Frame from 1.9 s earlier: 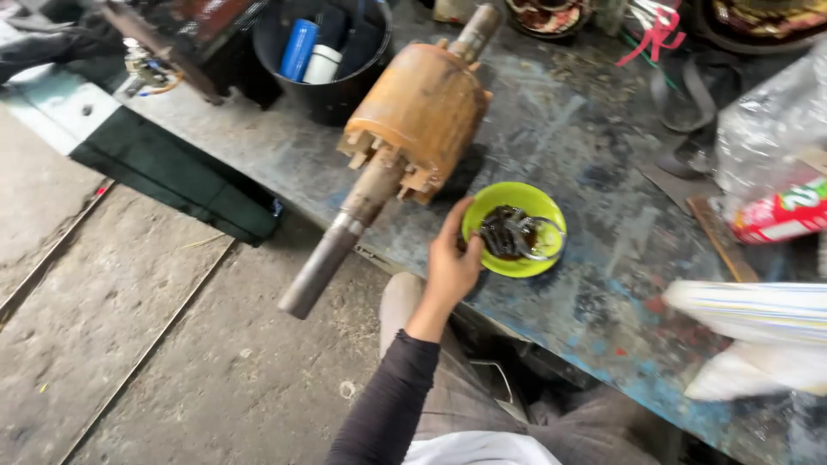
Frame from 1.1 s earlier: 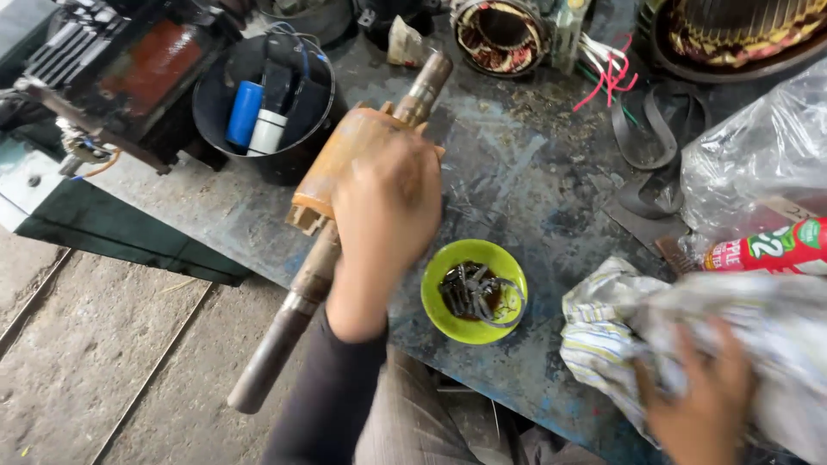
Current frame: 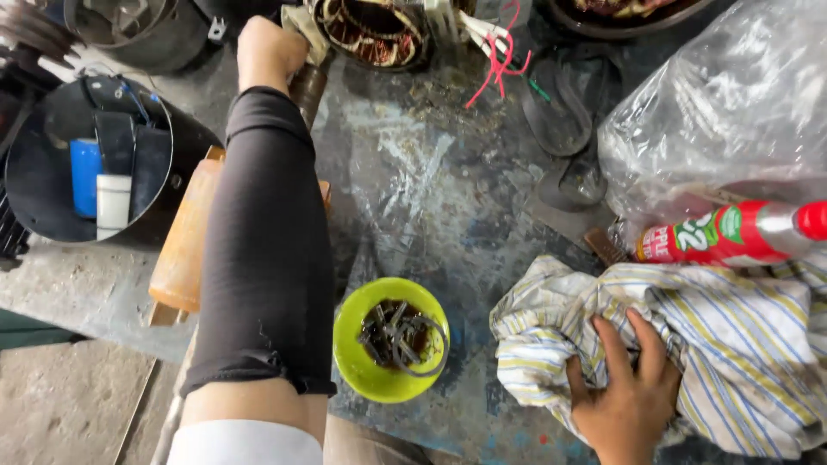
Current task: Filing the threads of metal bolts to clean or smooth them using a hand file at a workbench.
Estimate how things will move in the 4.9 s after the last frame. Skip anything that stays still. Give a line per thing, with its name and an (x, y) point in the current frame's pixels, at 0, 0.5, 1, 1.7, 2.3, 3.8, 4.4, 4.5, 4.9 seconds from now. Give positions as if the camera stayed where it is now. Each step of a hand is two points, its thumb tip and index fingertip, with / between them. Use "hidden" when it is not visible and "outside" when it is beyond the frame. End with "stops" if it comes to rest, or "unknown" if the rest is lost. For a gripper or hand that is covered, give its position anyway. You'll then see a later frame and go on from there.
striped cloth rag: (659, 346) (671, 343) (681, 359) (705, 405) (702, 396) (754, 391) (781, 392) stops
small plastic cup with tape label: (305, 31) (292, 41) (473, 123) (487, 279) stops
thin dark metal ring: (419, 346) (419, 346) (419, 346) (419, 346) (419, 346) (421, 366) (489, 423) (494, 406) (514, 399)
wooden-handled wire brush: (603, 245) (603, 245) (603, 245) (603, 245) (603, 245) (603, 245) (620, 259) (614, 245) (628, 279)
left hand: (294, 39)/(274, 42) (269, 13)/(258, 15) (491, 178)/(489, 152) (429, 276)/(443, 266) (352, 344)/(335, 311) (425, 376)/(421, 376) (504, 411)/(505, 405) (500, 400)/(500, 386) (499, 416)/(499, 388)
right hand: (576, 352)/(593, 325) (577, 348)/(592, 320) (640, 398)/(647, 389) outside (631, 464)/(632, 452) (708, 464)/(751, 439) (665, 361)/(665, 326) (647, 330)/(661, 298) (635, 383)/(632, 367)

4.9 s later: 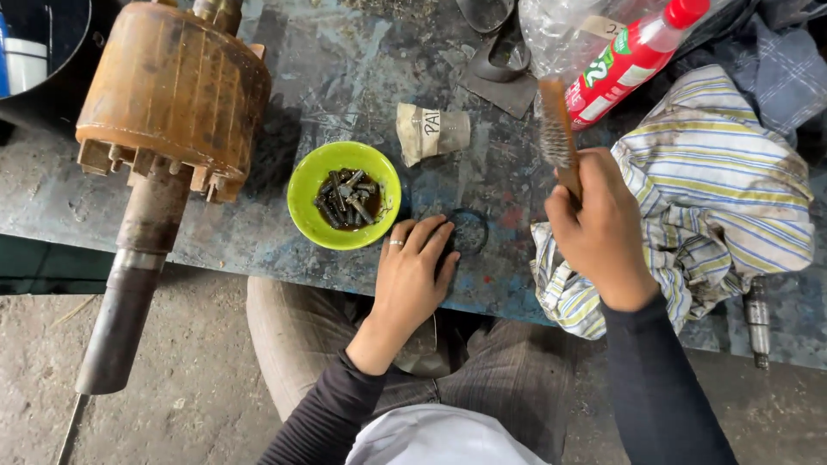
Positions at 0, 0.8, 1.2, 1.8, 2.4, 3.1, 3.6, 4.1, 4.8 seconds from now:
thin dark metal ring: (464, 232) (466, 237) (466, 238) (467, 240) (467, 241) (477, 238) (476, 237) (478, 236) (475, 245)
wooden-handled wire brush: (560, 139) (491, 222) (478, 209) (474, 209) (472, 215) (493, 222) (507, 252) (507, 260) (529, 293)
left hand: (452, 252)/(450, 227) (463, 247)/(453, 229) (464, 249)/(455, 229) (464, 251)/(455, 231) (461, 249)/(455, 228) (464, 236)/(463, 225) (466, 237)/(463, 225) (465, 237)/(463, 225) (462, 226)/(471, 216)
right hand: (562, 192)/(560, 180) (495, 268)/(493, 225) (483, 252)/(476, 216) (479, 254)/(473, 218) (482, 264)/(479, 222) (500, 265)/(496, 232) (513, 289)/(507, 254) (513, 303)/(506, 266) (531, 344)/(538, 297)

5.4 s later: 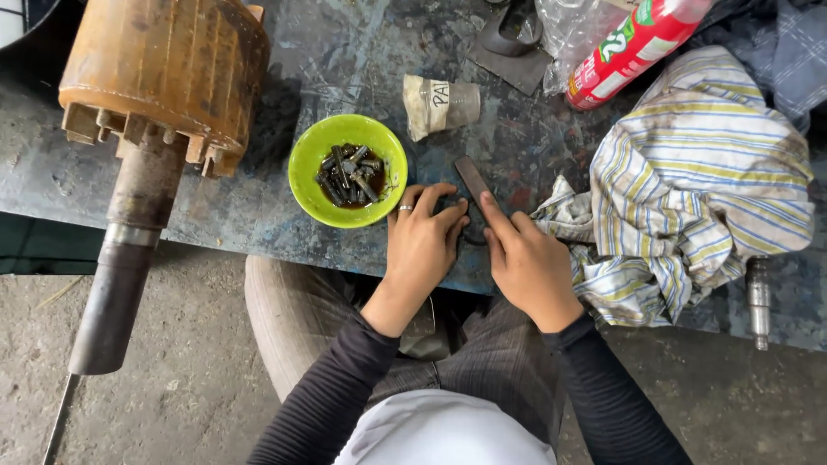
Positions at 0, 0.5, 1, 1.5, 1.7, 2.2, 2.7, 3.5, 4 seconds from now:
wooden-handled wire brush: (479, 192) (485, 197) (502, 221) (533, 271) (521, 271) (481, 202) (473, 198) (500, 252) (495, 212)
left hand: (464, 218)/(464, 207) (464, 218)/(465, 206) (465, 218)/(462, 210) (458, 219)/(467, 209) (462, 215)/(461, 193) (468, 235)/(454, 208) (469, 237)/(457, 209) stops
right hand: (490, 235)/(483, 204) (498, 241)/(490, 208) (514, 267)/(509, 225) (546, 321)/(545, 273) (529, 320)/(530, 272) (496, 246)/(485, 212) (489, 244)/(478, 211) (514, 297)/(504, 261) (506, 257)/(498, 222)

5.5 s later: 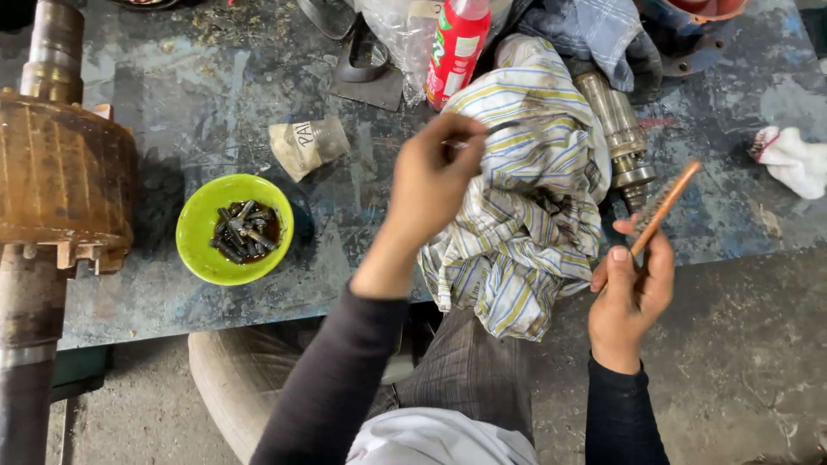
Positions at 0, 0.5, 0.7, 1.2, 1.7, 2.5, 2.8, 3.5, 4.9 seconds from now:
striped cloth rag: (519, 194) (505, 197) (492, 195) (488, 192) (537, 181) (478, 199) (478, 199) (494, 189) (453, 203)
thin dark metal ring: (463, 145) (481, 174) (472, 183) (444, 167) (464, 175) (493, 185) (507, 164) hidden (473, 155)
wooden-handled wire brush: (664, 211) (531, 134) (529, 141) (591, 143) (766, 70) (545, 196) (548, 154) (503, 144) (446, 243)
left hand: (477, 144)/(480, 134) (492, 195)/(484, 146) (474, 211)/(476, 158) (419, 171)/(431, 167) (350, 129)/(370, 117) (486, 167)/(501, 160) (505, 163)/(504, 138) (502, 195)/(476, 138) (196, 261)/(175, 235)
right hand: (625, 246)/(640, 217) (518, 173)/(535, 149) (505, 183)/(520, 162) (546, 172)/(561, 168) (671, 130)/(705, 124) (534, 208)/(547, 194) (554, 169)/(553, 155) (497, 163)/(503, 140) (441, 263)/(438, 230)

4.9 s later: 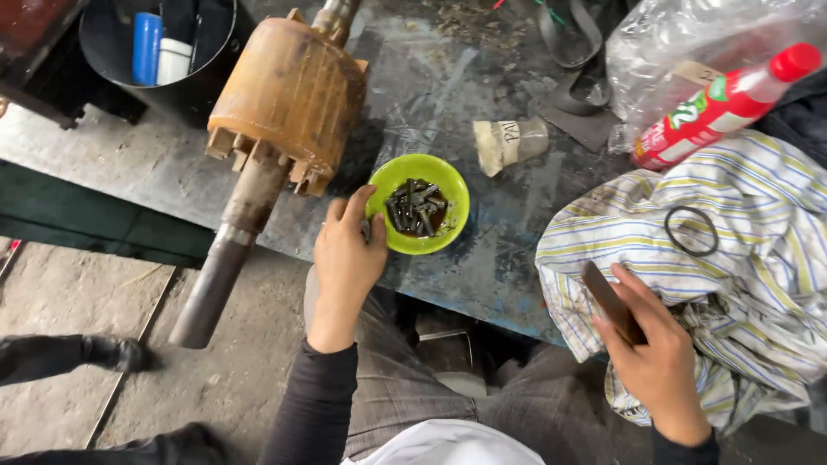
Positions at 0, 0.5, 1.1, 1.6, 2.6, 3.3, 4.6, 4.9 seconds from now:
wooden-handled wire brush: (611, 304) (585, 306) (580, 313) (574, 314) (572, 310) (561, 284) (527, 239) (543, 260)
dark steel bolt: hidden hidden hidden hidden (422, 211) (503, 249) (504, 255) (503, 256)
left hand: (379, 218)/(373, 190) (420, 204)/(412, 194) (419, 192)/(427, 201) (414, 195)/(409, 211) (415, 205)/(406, 203) (500, 257)/(489, 257) (503, 266)/(496, 258) (506, 271)/(495, 252)
right hand: (599, 320)/(606, 287) (563, 325)/(558, 307) (558, 328)/(554, 313) (558, 327)/(554, 314) (555, 326)/(552, 313) (555, 325)/(565, 281) (527, 280)/(525, 250) (545, 293)/(549, 262)

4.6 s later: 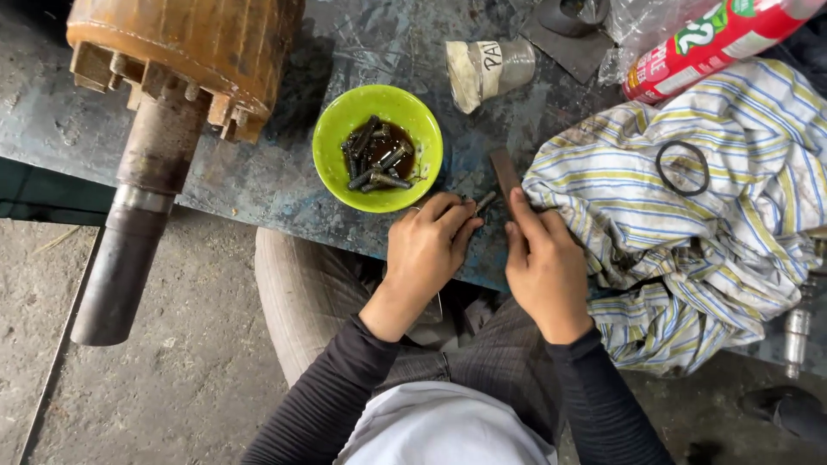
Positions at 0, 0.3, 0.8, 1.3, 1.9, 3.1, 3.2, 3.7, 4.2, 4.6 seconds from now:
wooden-handled wire brush: (508, 186) (526, 210) (537, 200) (493, 212) (552, 203) hidden hidden (571, 293) (571, 293) hidden
dark steel bolt: (481, 205) (481, 207) (488, 210) (479, 221) (490, 215) (539, 246) (534, 238) (488, 209) stops
yellow item in clear plastic wrap: hidden hidden hidden hidden hidden hidden hidden outside (780, 411) (658, 253)
left hand: (480, 218)/(473, 209) (484, 223)/(471, 202) (484, 222)/(480, 215) (482, 219)/(476, 215) (482, 220)/(485, 206) (528, 257)/(528, 237) (521, 248)/(522, 230) (478, 218)/(473, 207) (473, 228)/(470, 212) (478, 222)/(474, 211)
right hand: (507, 232)/(505, 199) (527, 247)/(532, 212) (541, 237)/(541, 205) (506, 260)/(506, 220) (555, 246)/(553, 212) (563, 240)/(560, 232) (558, 234)/(553, 226) (610, 235)/(615, 199) (820, 446)/outside (658, 272)/(619, 245)

